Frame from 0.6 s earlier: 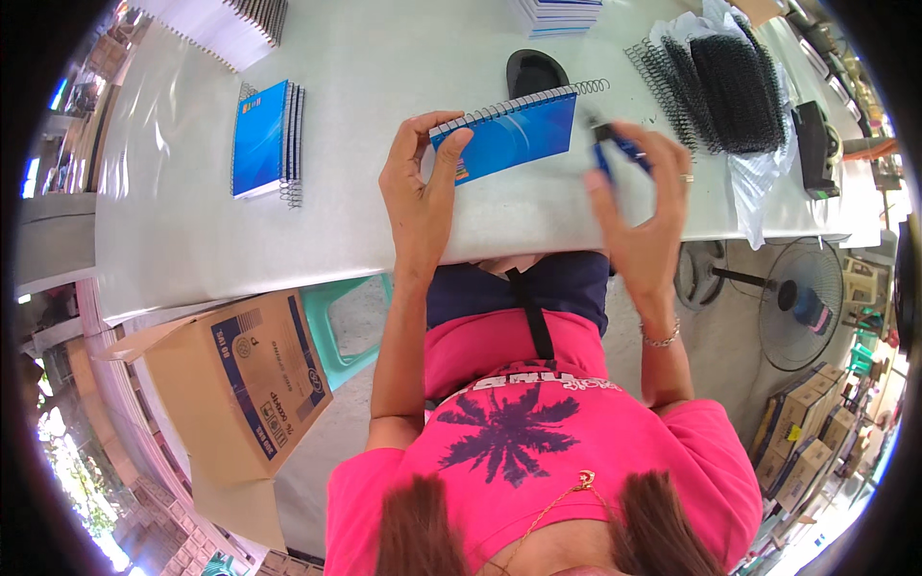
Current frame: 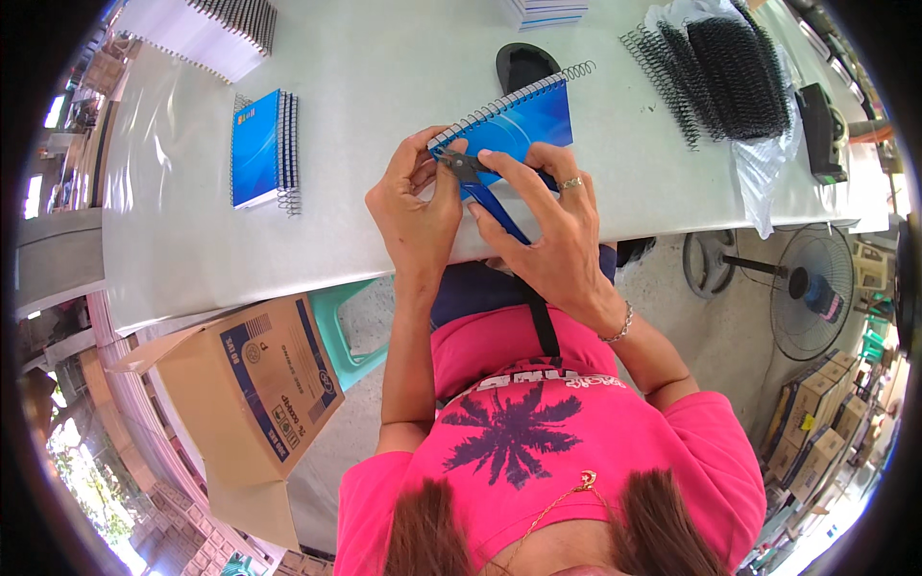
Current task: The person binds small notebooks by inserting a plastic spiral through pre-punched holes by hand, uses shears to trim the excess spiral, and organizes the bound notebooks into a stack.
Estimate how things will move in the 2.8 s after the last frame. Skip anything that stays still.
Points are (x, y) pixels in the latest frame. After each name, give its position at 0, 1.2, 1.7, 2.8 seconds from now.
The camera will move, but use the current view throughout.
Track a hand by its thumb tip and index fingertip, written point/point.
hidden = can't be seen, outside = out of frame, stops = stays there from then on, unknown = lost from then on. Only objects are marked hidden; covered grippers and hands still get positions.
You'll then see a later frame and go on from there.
blue spiral notebook: (513, 127) (235, 118) (253, 151) (252, 145)
blue-handled shears: (487, 184) (610, 114) (620, 122) (620, 122)
left hand: (453, 148)/(444, 128) (200, 155)/(196, 156) (226, 189)/(228, 197) (208, 185)/(202, 182)
right hand: (485, 209)/(489, 156) (607, 122)/(613, 96) (641, 67)/(638, 46) outside

